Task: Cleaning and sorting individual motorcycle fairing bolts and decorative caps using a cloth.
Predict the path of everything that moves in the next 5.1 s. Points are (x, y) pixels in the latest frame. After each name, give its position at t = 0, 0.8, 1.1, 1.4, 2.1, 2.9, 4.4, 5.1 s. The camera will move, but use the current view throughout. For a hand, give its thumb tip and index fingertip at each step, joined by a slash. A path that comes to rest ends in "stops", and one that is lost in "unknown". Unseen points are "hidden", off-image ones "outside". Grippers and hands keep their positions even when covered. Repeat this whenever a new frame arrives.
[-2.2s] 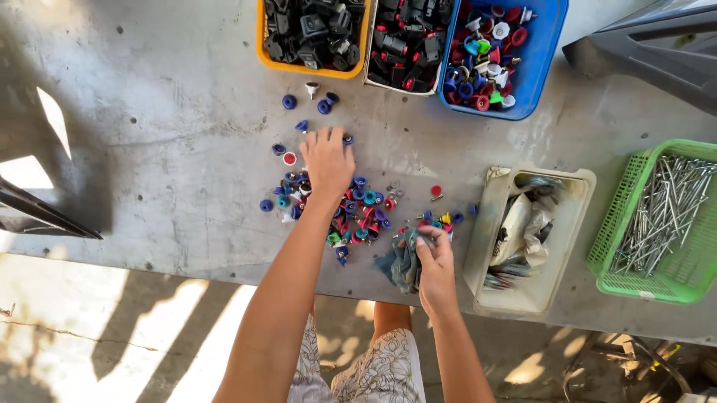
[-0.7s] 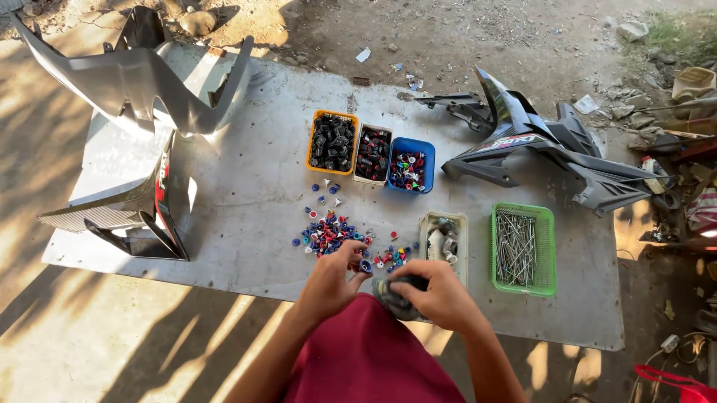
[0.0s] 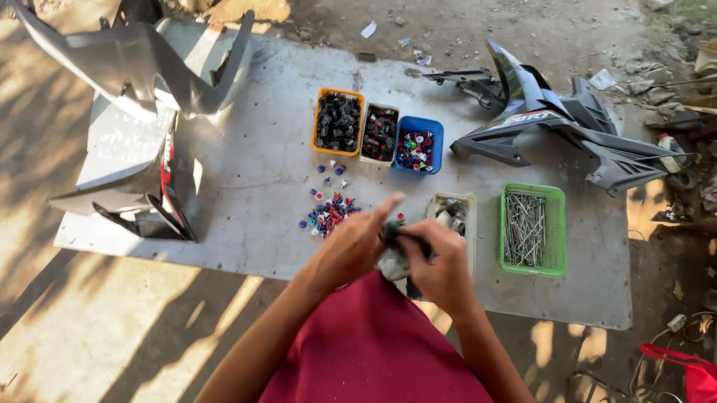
gray-blue cloth: (399, 251) (417, 242) (403, 244) (400, 256) (391, 233) (380, 265) (374, 230) (384, 281)
blue cap bolt: (379, 232) (389, 218) hidden hidden hidden hidden hidden hidden
left hand: (389, 240)/(399, 194) (393, 211)/(390, 209) (401, 221)/(396, 221) (412, 223)/(406, 222) (390, 215)/(388, 219) (381, 202)/(369, 210) (375, 233)/(373, 224) (377, 238)/(377, 236)
right hand: (402, 238)/(398, 233) (417, 240)/(418, 235) (412, 226)/(409, 223) (412, 232)/(404, 226) (398, 229)/(398, 227) (410, 244)/(404, 244) (385, 232)/(379, 232) (387, 261)/(382, 263)

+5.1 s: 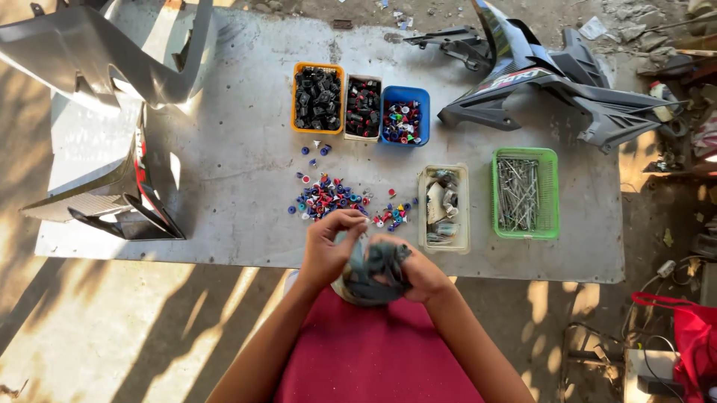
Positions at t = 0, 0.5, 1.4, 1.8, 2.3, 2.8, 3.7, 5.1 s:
gray-blue cloth: (375, 272) (384, 244) (386, 244) (385, 222) (391, 230) (388, 208) (397, 216) (391, 227)
silver cap bolt: (365, 223) (377, 208) (392, 188) (393, 133) hidden hidden hidden hidden
left hand: (366, 226)/(365, 225) (374, 238)/(386, 203) (392, 192)/(391, 190) (398, 133)/(389, 136) (387, 196)/(387, 193) (388, 210)/(391, 206) (387, 205)/(393, 200) (385, 217)/(383, 220)
right hand: (378, 249)/(373, 251) (385, 235)/(385, 240) (389, 218)/(386, 222) (403, 219)/(398, 222) (417, 226)/(403, 225) (395, 211)/(391, 213) (404, 207)/(405, 219) (395, 214)/(394, 224)

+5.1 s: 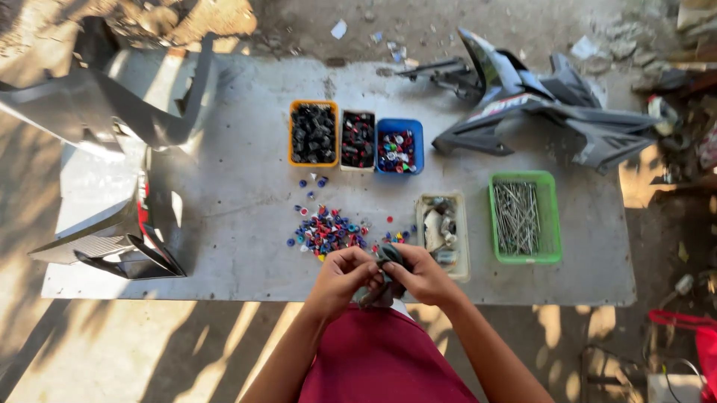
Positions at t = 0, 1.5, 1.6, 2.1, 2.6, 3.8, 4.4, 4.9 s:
gray-blue cloth: (382, 275) (371, 242) (374, 237) (371, 226) (370, 232) (369, 259) (365, 243) (356, 246)
red cap bolt: hidden (374, 216) (371, 219) hidden hidden hidden hidden (357, 233)
left hand: (377, 266)/(375, 268) (375, 217)/(374, 214) (371, 221)/(373, 218) (361, 232)/(367, 224) (359, 228)/(364, 222) (368, 219)/(374, 219) (358, 224)/(362, 214) (349, 236)/(347, 228)
right hand: (385, 263)/(385, 273) (391, 233)/(391, 229) (386, 230)/(386, 225) (374, 227)/(372, 217) (368, 235)/(369, 225) (378, 245)/(379, 238) (371, 237)/(366, 223) (362, 247)/(355, 243)

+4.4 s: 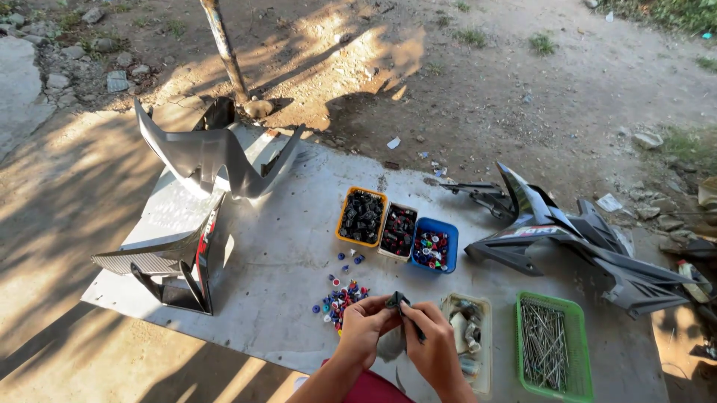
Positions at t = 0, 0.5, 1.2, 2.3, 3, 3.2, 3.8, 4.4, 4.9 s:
gray-blue cloth: (395, 327) (382, 331) (396, 327) (389, 312) (396, 342) (406, 331) (405, 339) (384, 326) (387, 326)
red cap bolt: hidden (385, 319) (407, 254) hidden hidden hidden hidden hidden hidden
blue cap bolt: hidden hidden hidden (391, 312) (398, 317) (408, 306) (408, 297) (387, 275) hidden
left hand: (391, 308)/(395, 299) (376, 322)/(375, 314) (400, 263)/(400, 257) (384, 321)/(389, 312) (398, 324)/(394, 326) (409, 309)/(404, 315) (411, 302)/(409, 306) (396, 273)/(391, 279) (399, 296)/(399, 292)
right hand: (404, 320)/(401, 305) (389, 333)/(384, 328) (414, 334)/(413, 329) (394, 319)/(393, 316) (404, 324)/(400, 320) (415, 309)/(413, 314) (417, 305)/(406, 305) (426, 319)/(419, 322) (405, 347)/(404, 330)

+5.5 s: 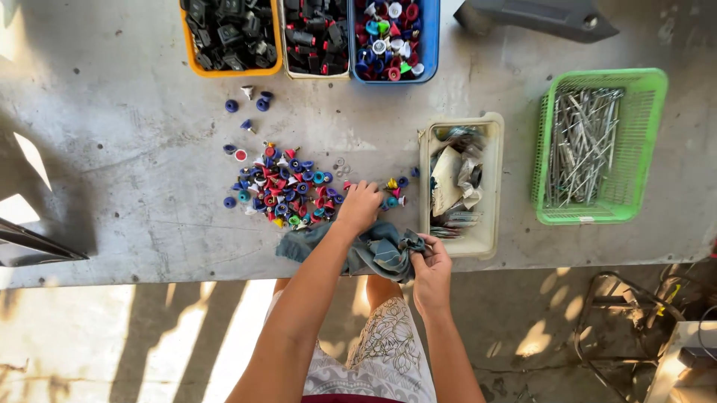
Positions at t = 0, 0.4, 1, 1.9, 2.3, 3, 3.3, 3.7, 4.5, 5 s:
gray-blue cloth: (364, 249) (369, 285) outside outside (362, 297) (375, 251) (374, 244) (368, 311) outside outside
teal cap bolt: hidden (411, 275) outside hidden hidden hidden hidden hidden hidden hidden
yellow cap bolt: (391, 184) (391, 184) (391, 184) (391, 184) (391, 184) (391, 184) (387, 193) hidden hidden outside
left hand: (378, 212)/(377, 201) (384, 273)/(397, 266) outside outside (347, 197)/(337, 193) (386, 193)/(389, 180) (381, 202)/(387, 188) (359, 301)/(365, 293) outside outside
right hand: (412, 249)/(417, 235) (398, 276)/(404, 261) outside outside (376, 263)/(377, 262) (409, 226)/(402, 215) (407, 221)/(420, 206) (370, 327)/(374, 313) outside outside

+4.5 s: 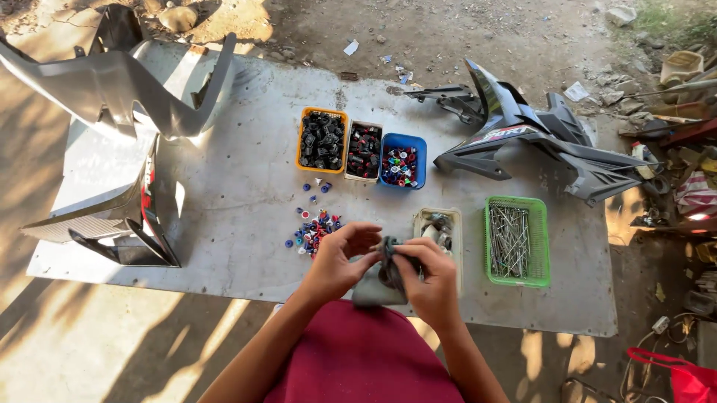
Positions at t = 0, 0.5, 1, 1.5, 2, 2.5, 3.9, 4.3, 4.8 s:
gray-blue cloth: (385, 275) (383, 281) (390, 273) (376, 275) (373, 278) (371, 270) (377, 243) (379, 267) (396, 254)
yellow cap bolt: hidden (391, 256) (387, 259) (375, 248) (368, 228) (380, 160) (396, 164) stops
left hand: (383, 256)/(383, 229) (391, 265)/(391, 222) (387, 257)/(392, 242) (370, 245)/(377, 245) (361, 245)/(370, 245) (378, 181)/(365, 168) (374, 251)/(375, 247) (389, 261)/(387, 248) (394, 249)/(393, 232)
right hand: (394, 255)/(392, 250) (393, 257)/(387, 249) (391, 254)/(394, 251) (383, 255)/(385, 255) (386, 255)/(385, 255) (394, 270)/(395, 264) (383, 264)/(396, 231) (394, 263)/(411, 225) (425, 249)/(426, 225)

